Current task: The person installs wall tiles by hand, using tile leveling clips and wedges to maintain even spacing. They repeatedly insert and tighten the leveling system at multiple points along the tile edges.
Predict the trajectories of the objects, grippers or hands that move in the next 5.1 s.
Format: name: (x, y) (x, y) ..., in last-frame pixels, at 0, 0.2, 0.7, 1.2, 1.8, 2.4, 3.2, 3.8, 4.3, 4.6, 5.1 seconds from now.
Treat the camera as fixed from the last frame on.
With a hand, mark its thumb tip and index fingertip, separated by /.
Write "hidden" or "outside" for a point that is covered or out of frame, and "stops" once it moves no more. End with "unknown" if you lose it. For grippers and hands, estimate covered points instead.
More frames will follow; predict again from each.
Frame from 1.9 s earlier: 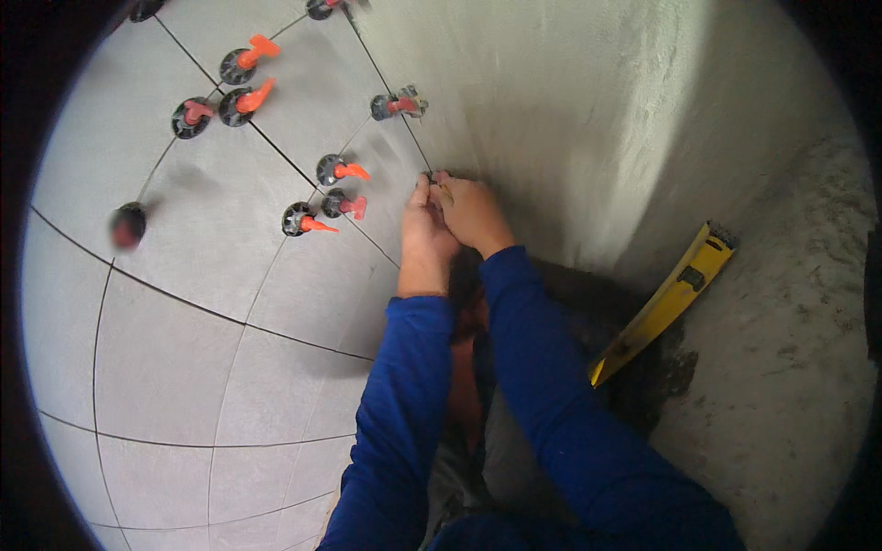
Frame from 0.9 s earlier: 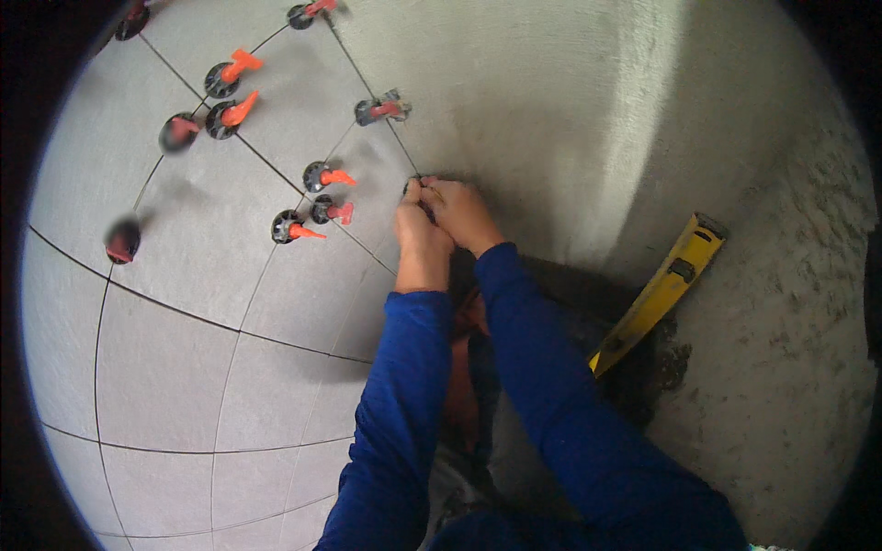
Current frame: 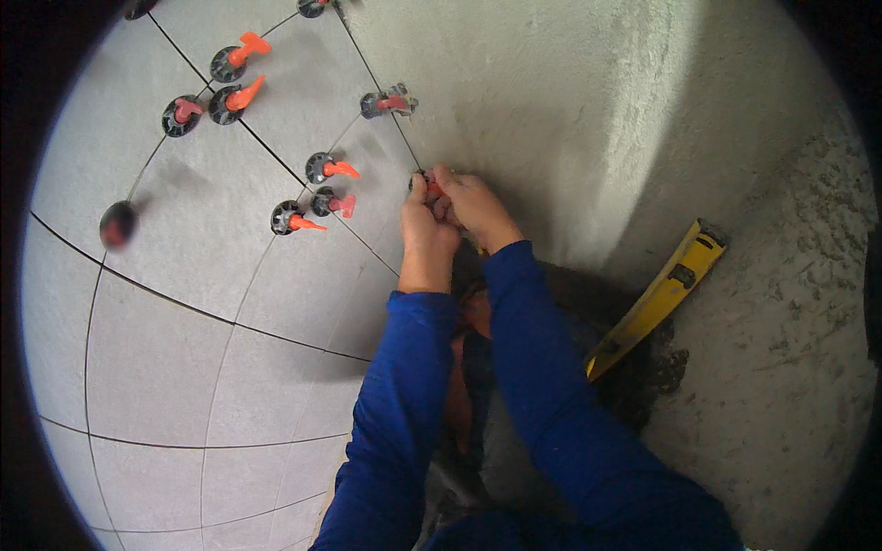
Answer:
slim yellow utility knife: (469, 231) (461, 208) (464, 210) (457, 205) hidden hidden hidden hidden (455, 196) (463, 210) (502, 173)
right hand: (435, 175)/(433, 193) (434, 170)/(430, 192) (428, 175)/(431, 197) (427, 188)/(436, 194) (429, 173)/(436, 189) (431, 170)/(431, 191) (431, 174)/(434, 195) (429, 189)/(438, 188) (431, 188)/(435, 197) (433, 184)/(430, 192) (475, 165)/(477, 179)

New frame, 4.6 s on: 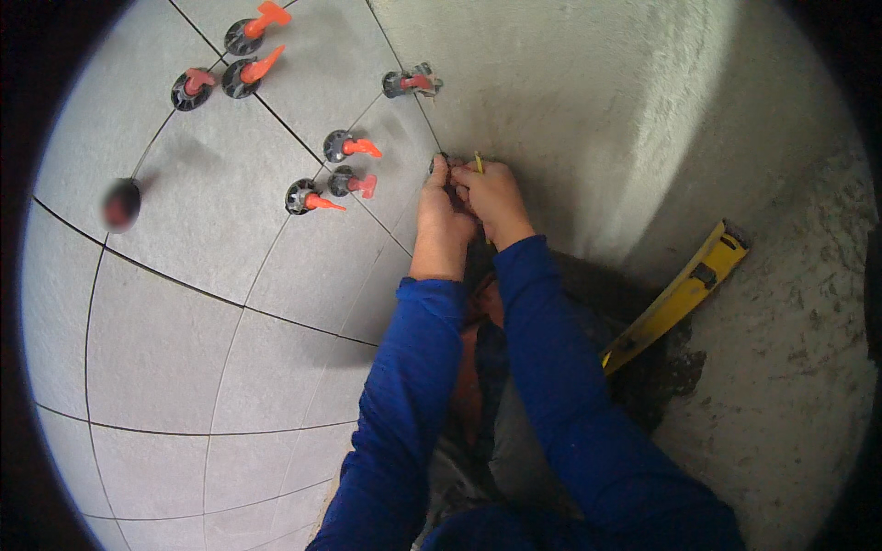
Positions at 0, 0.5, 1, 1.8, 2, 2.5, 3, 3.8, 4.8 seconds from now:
slim yellow utility knife: (484, 196) (526, 160) (602, 163) (611, 160) (610, 159) (528, 161) (472, 177) (472, 205) (466, 210)
left hand: (437, 156)/(456, 161) (441, 154)/(452, 156) (446, 149)/(460, 152) (437, 152)/(462, 156) (440, 151)/(466, 158) (439, 157)/(460, 162) (437, 155)/(456, 155) (427, 165)/(442, 168) (421, 174)/(432, 176)
right hand: (455, 168)/(451, 176) (499, 150)/(501, 164) (584, 103)/(574, 119) (590, 105)/(584, 117) (590, 103)/(583, 116) (499, 146)/(512, 156) (448, 157)/(450, 173) (437, 182)/(438, 196) (436, 186)/(440, 205)

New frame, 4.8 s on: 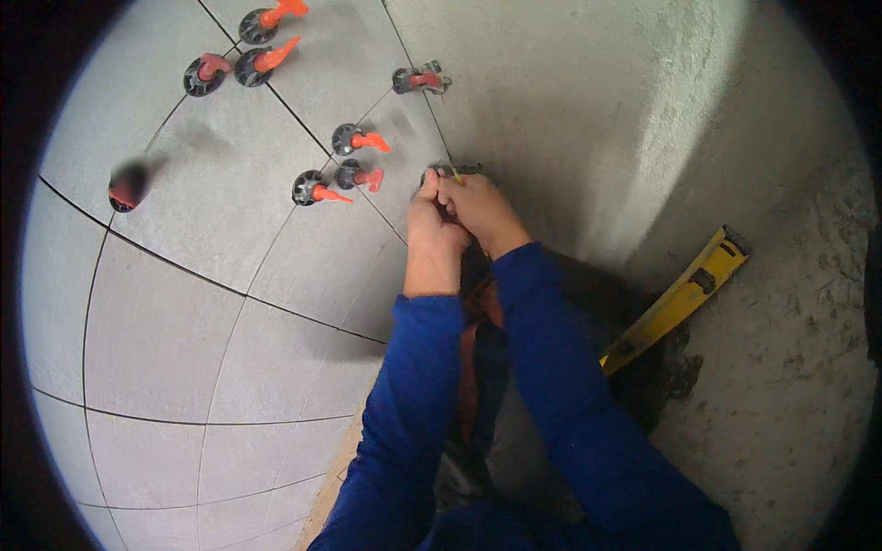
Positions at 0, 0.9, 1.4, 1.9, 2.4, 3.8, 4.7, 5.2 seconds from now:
black and red tile leveling clip: (441, 175) (428, 199) (410, 274) (340, 398) (349, 477) hidden hidden hidden
slim yellow utility knife: (471, 208) (464, 223) (461, 265) (377, 378) (372, 460) (431, 278) (350, 233) (353, 228)
left hand: (427, 170)/(438, 173) (412, 201)/(427, 199) (415, 286)/(422, 269) (329, 410)/(329, 398) (341, 498)/(340, 498) (372, 506)/(382, 503) (305, 202)/(323, 200) (300, 206)/(325, 196)
right hand: (442, 183)/(445, 202) (430, 211)/(442, 227) (425, 277)/(449, 296) (351, 397)/(376, 401) (357, 475)/(385, 481) (379, 269)/(392, 283) (329, 214)/(347, 208) (323, 209)/(343, 206)

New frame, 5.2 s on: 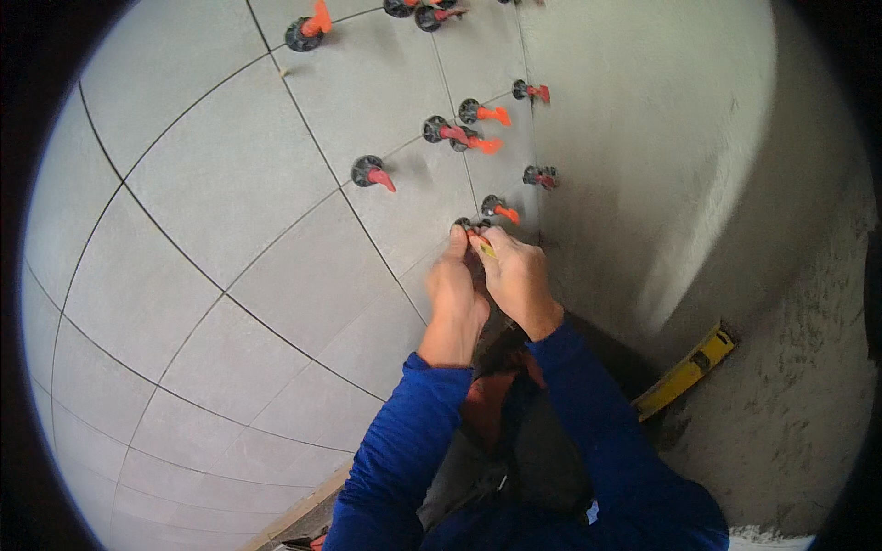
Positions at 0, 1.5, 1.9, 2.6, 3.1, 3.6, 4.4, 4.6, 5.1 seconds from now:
slim yellow utility knife: (492, 259) (536, 226) (541, 223) (536, 264) (514, 261) (492, 259) (506, 260) (511, 260) (515, 270)
left hand: (452, 231)/(471, 231) (487, 231)/(508, 235) (499, 226)/(517, 231) (476, 235)/(492, 228) (456, 235)/(477, 228) (446, 237)/(472, 232) (454, 234)/(475, 234) stops
right hand: (478, 240)/(489, 243) (466, 227)/(498, 237) (476, 231)/(499, 229) (483, 238)/(496, 244) (477, 246)/(486, 249) (478, 245)/(488, 250) (483, 241)/(490, 238) (486, 243)/(485, 235) (482, 237)/(482, 235)

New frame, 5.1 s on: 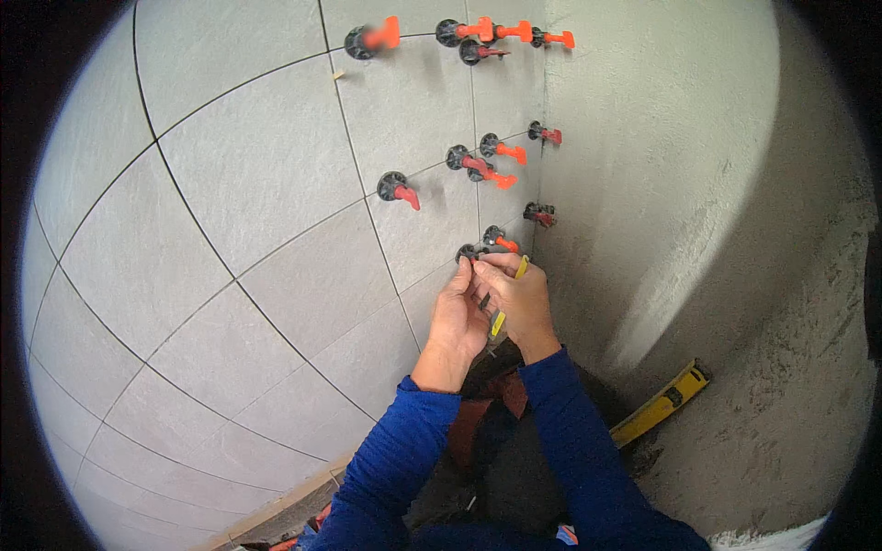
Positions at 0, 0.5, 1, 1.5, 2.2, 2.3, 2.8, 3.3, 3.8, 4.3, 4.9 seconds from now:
black and orange tile leveling clip: (471, 256) (473, 261) (472, 261) (479, 304) hidden hidden hidden hidden (482, 329) (459, 378) (482, 325)
black and pinkish-red tile leveling clip: (488, 257) (488, 257) (488, 257) (488, 257) (488, 257) (488, 257) (488, 258) (489, 260) (487, 260) (486, 259) (486, 318)
slim yellow utility knife: (509, 299) (508, 282) (500, 302) (514, 304) (519, 285) (516, 282) (519, 292) (518, 296) (521, 285) (512, 292) (531, 285)
left hand: (458, 258)/(479, 261) (456, 275)/(479, 275) (450, 283)/(475, 281) (466, 279)/(480, 280) (478, 248)/(494, 259) (480, 246)/(492, 261) (485, 247)/(477, 276) (481, 253)/(496, 268) (471, 293)/(490, 293) (451, 343)/(468, 345) (458, 284)/(479, 292)
right hand: (481, 265)/(480, 263) (490, 256)/(483, 256) (485, 263)/(482, 258) (492, 292)/(496, 294) (496, 262)/(500, 275) (497, 265)/(502, 278) (499, 263)/(504, 279) (499, 259)/(498, 276) (494, 267)/(497, 269) (497, 267)/(501, 264) (505, 271)/(514, 274)

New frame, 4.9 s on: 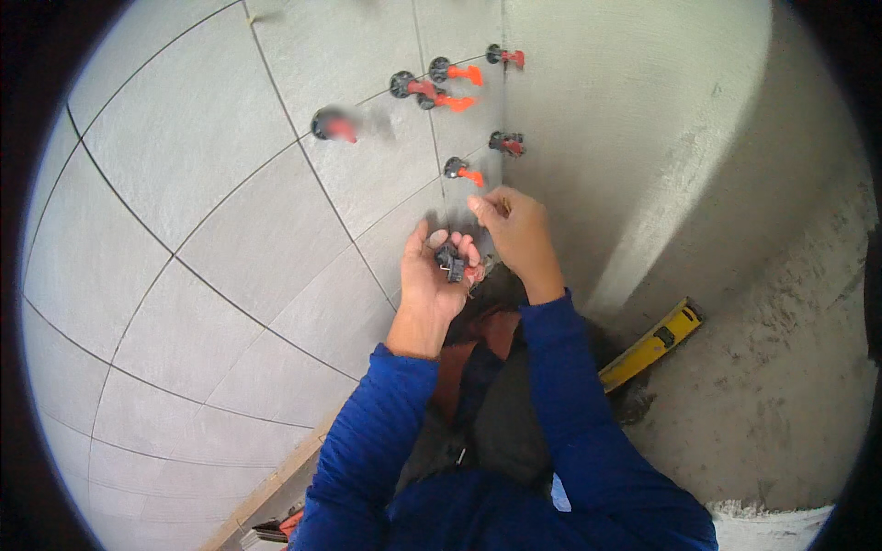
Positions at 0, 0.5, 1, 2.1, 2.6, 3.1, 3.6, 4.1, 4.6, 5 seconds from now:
black and orange tile leveling clip: (452, 264) (470, 213) hidden (476, 257) (475, 341) (369, 431) hidden hidden hidden hidden
black and pinkish-red tile leveling clip: (455, 256) (482, 226) (471, 205) (492, 276) (475, 341) (365, 441) hidden hidden hidden hidden
black and orange tile leveling clip: (462, 171) (461, 172) (460, 171) (462, 170) (484, 194) hidden hidden hidden hidden hidden
slim yellow utility knife: (502, 218) (492, 188) (491, 184) (493, 193) (541, 221) (516, 274) (497, 314) (482, 292) (467, 271) (456, 254)
left hand: (422, 224)/(446, 229) (447, 170)/(468, 182) (449, 177)/(472, 173) (453, 225)/(475, 222) (447, 306)/(478, 300) (345, 408)/(361, 425) unknown
right hand: (471, 204)/(482, 207) (472, 179)/(478, 188) (471, 173)/(483, 185) (472, 169)/(476, 189) (503, 193)/(506, 220) (406, 374)/(412, 374) (453, 293)/(461, 299) (478, 284)/(477, 284) (485, 273)/(486, 268) (452, 252)/(452, 250)

